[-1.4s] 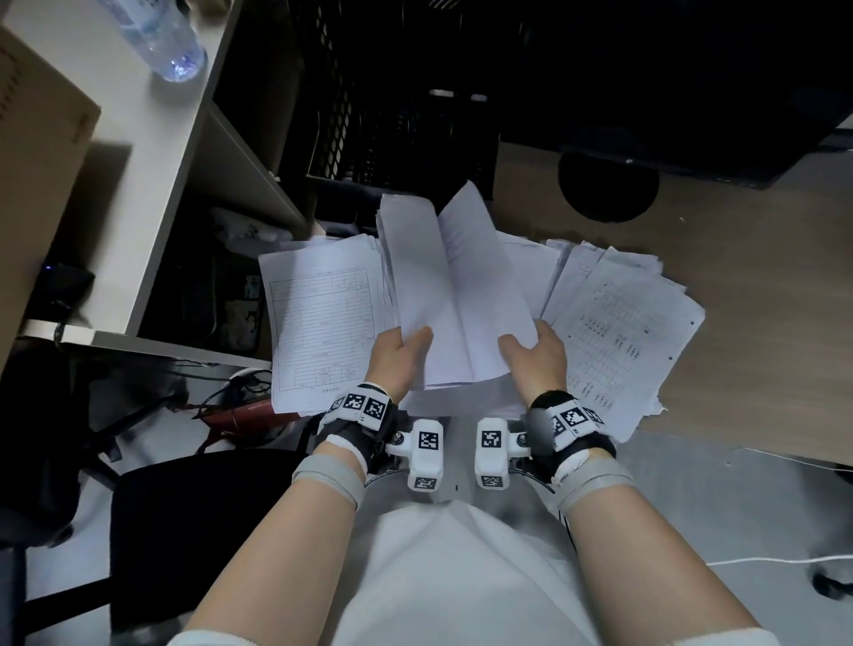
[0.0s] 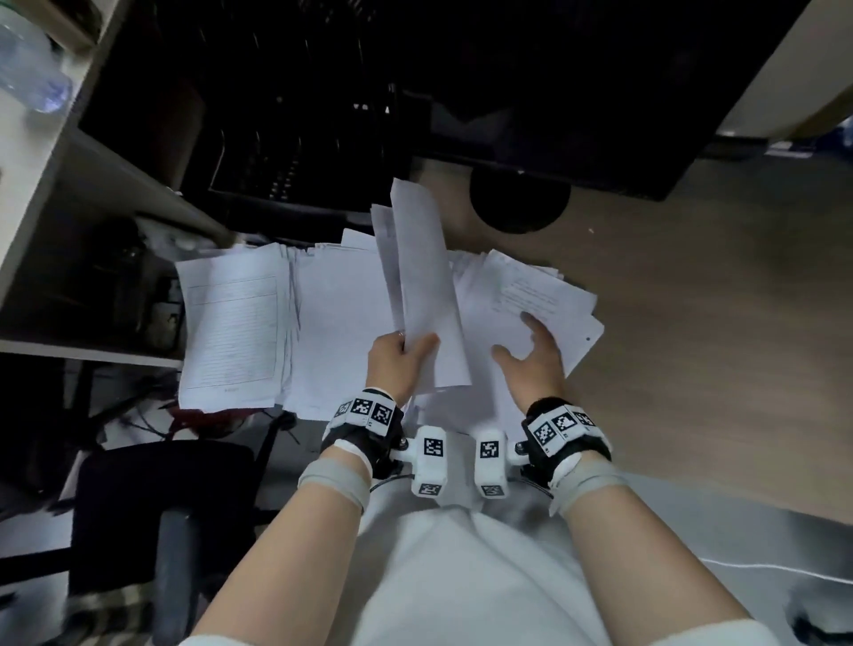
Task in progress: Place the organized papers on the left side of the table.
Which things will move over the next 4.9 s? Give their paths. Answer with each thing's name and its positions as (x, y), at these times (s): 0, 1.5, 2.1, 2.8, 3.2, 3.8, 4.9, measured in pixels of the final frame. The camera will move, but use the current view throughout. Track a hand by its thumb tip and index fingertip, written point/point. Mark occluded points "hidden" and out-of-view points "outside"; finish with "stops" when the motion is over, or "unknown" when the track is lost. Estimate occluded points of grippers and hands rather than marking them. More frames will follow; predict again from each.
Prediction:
stack of printed papers: (424, 286) (472, 291) (477, 302) (466, 286) (454, 298) (468, 294) (449, 297)
left hand: (436, 337)/(430, 352) (466, 317)/(470, 333) (443, 337)/(439, 353) (454, 320)/(466, 349) (436, 304)/(463, 323) (423, 322)/(426, 335) (448, 304)/(468, 335)
right hand: (497, 350)/(528, 323) (486, 331)/(487, 320) (545, 373)/(545, 388) (476, 338)/(493, 308) (439, 358)/(477, 306) (529, 362)/(519, 359) (445, 346)/(469, 305)

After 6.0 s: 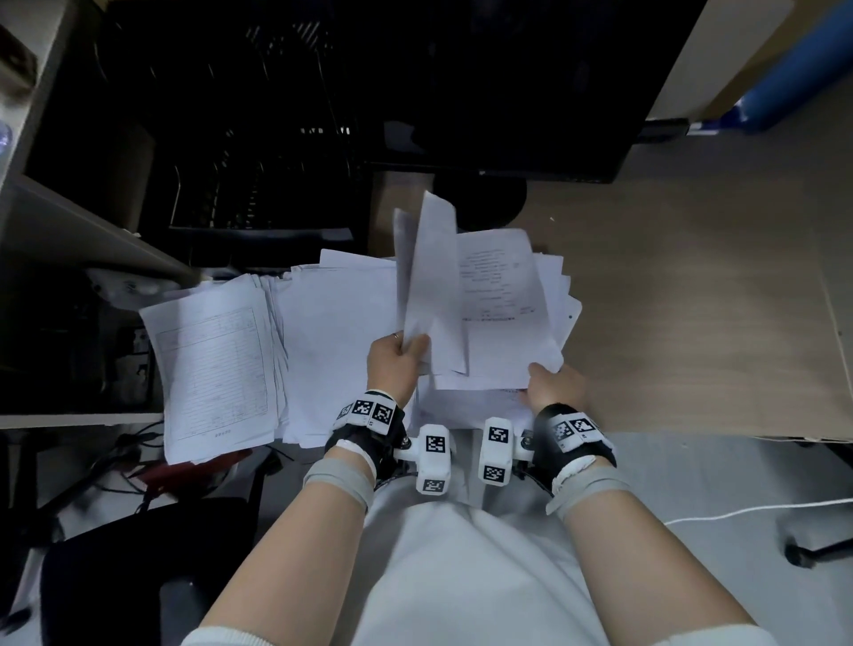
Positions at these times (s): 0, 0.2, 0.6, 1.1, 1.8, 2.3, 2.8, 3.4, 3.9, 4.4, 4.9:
stack of printed papers: (467, 296) (442, 302) (457, 290) (445, 296) (443, 293) (440, 293) (439, 291) (470, 293) (471, 324) (474, 311) (488, 310)
left hand: (426, 335)/(421, 356) (421, 340)/(415, 363) (457, 332)/(463, 352) (460, 318)/(472, 336) (459, 325)/(469, 344) (463, 334)/(463, 337) (460, 336)/(460, 336) (448, 323)/(442, 332) (454, 364)/(447, 369) (475, 357)/(482, 381) (467, 361)/(469, 372)
right hand: (533, 368)/(528, 365) (517, 385)/(534, 394) (456, 353)/(465, 308) (460, 352)/(465, 314) (465, 342)/(467, 312) (467, 327)/(462, 311) (464, 334)/(461, 316) (498, 327)/(499, 327) (514, 382)/(531, 364) (475, 379)/(485, 349) (518, 370)/(510, 371)

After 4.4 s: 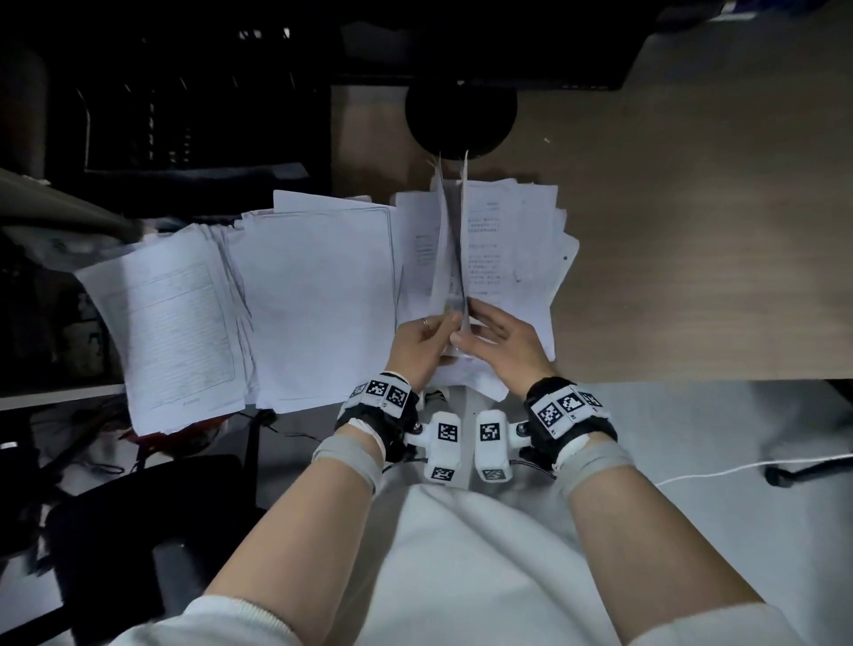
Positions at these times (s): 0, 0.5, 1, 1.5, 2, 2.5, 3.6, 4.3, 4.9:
stack of printed papers: (453, 260) (470, 257) (472, 259) (478, 257) (527, 254) (567, 243) (567, 84) (557, 155) (538, 131)
left hand: (455, 312)/(464, 338) (447, 317)/(449, 328) (429, 301)/(441, 315) (435, 309)/(420, 295) (463, 301)/(428, 284) (512, 276)/(474, 279) (512, 162)/(473, 136) (491, 183)/(492, 182) (490, 140)/(457, 125)
right hand: (455, 338)/(467, 303) (504, 324)/(496, 325) (528, 327)/(521, 329) (519, 280)/(542, 293) (556, 298)/(567, 300) (596, 293)/(614, 287) (625, 155)/(636, 150) (607, 178)/(609, 160) (611, 126)/(622, 102)

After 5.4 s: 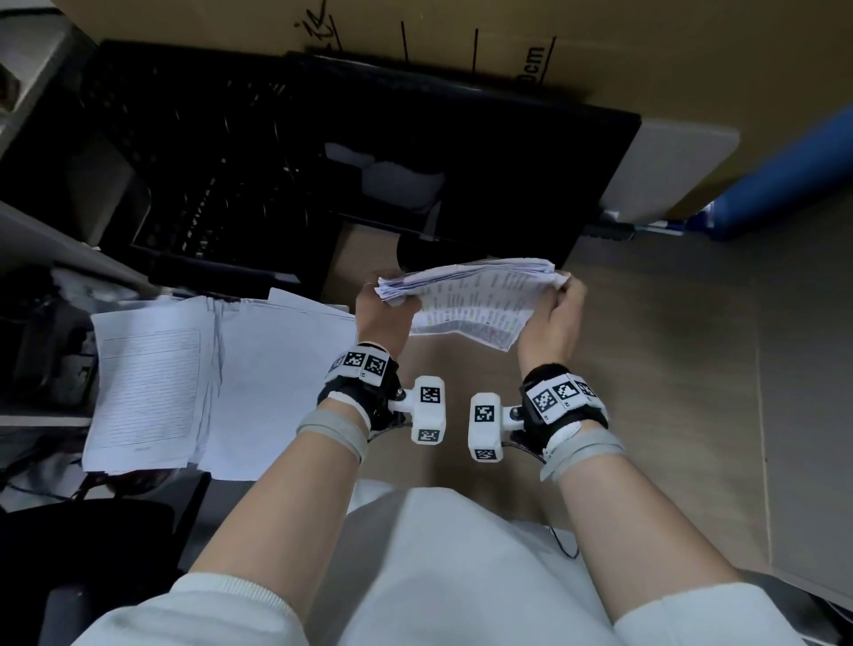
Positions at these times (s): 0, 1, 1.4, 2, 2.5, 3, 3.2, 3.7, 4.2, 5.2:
stack of printed papers: (469, 298) (478, 291) (481, 287) (466, 291) (462, 290) (464, 292) (457, 299) (257, 246) (105, 122) (212, 91)
left hand: (416, 305)/(415, 290) (409, 308)/(421, 292) (426, 301)/(427, 287) (424, 289)/(415, 289) (413, 281)/(411, 277) (431, 302)/(423, 293) (424, 302)/(411, 302) (246, 291)/(254, 313) (126, 192)/(122, 207) (221, 175)/(233, 181)
right hand: (557, 288)/(553, 279) (557, 259)/(541, 258) (541, 245)/(572, 214) (482, 283)/(537, 259) (487, 292)/(504, 297) (495, 325)/(501, 323) (503, 316)/(501, 315) (362, 276)/(377, 258) (197, 212)/(222, 184) (288, 206)/(307, 185)

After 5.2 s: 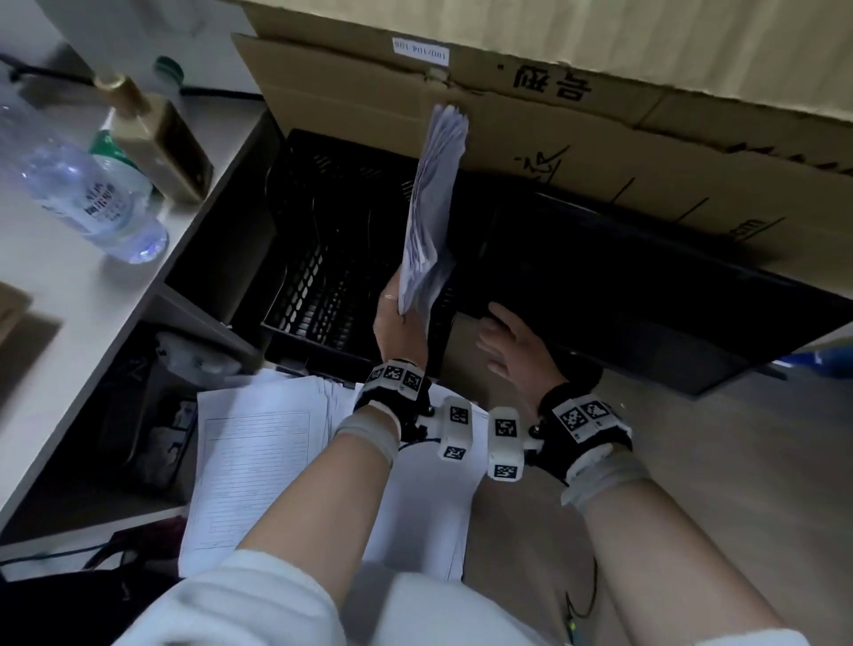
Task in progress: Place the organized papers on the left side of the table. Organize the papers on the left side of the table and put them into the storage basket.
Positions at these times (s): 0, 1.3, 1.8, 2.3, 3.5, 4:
stack of printed papers: (431, 213) (457, 287) stops
stack of blank white papers: (426, 499) (413, 473) (431, 487) (505, 493) (615, 474) (644, 489)
left hand: (411, 289)/(409, 289) (376, 473)/(352, 469) (388, 485)/(362, 463) (460, 489)/(416, 455) (550, 460)/(510, 431) (542, 444)/(539, 427)
right hand: (482, 333)/(490, 305) (428, 477)/(453, 496) (457, 496)/(470, 497) (531, 499)/(542, 493) (607, 475)/(624, 459) (639, 462)/(642, 458)

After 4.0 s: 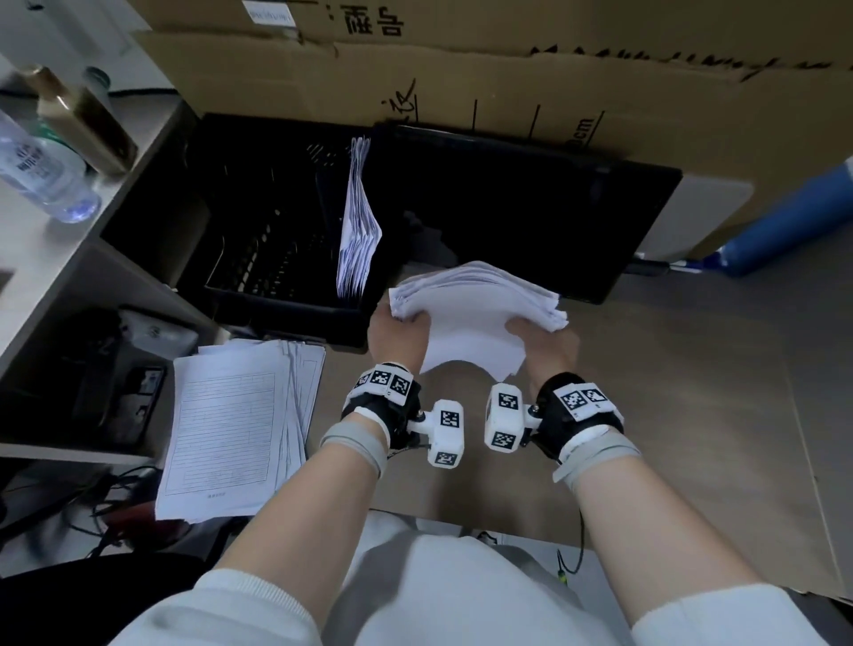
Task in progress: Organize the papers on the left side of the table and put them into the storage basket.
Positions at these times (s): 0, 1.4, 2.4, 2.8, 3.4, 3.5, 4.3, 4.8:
stack of blank white papers: (476, 314) (451, 355) (413, 358) (266, 305) (146, 166) (156, 166) (150, 162) (179, 144)
left hand: (423, 322)/(421, 310) (409, 367)/(396, 346) (392, 380)/(375, 371) (274, 331)/(281, 349) (171, 246)/(187, 256) (181, 248)/(197, 257) (168, 239)/(182, 246) (217, 244)/(228, 261)
right hand: (509, 326)/(518, 327) (458, 356)/(481, 352) (457, 381)/(458, 369) (345, 297)/(349, 285) (294, 268)/(304, 244) (293, 261)/(309, 236) (262, 252)/(288, 230) (261, 218)/(275, 193)

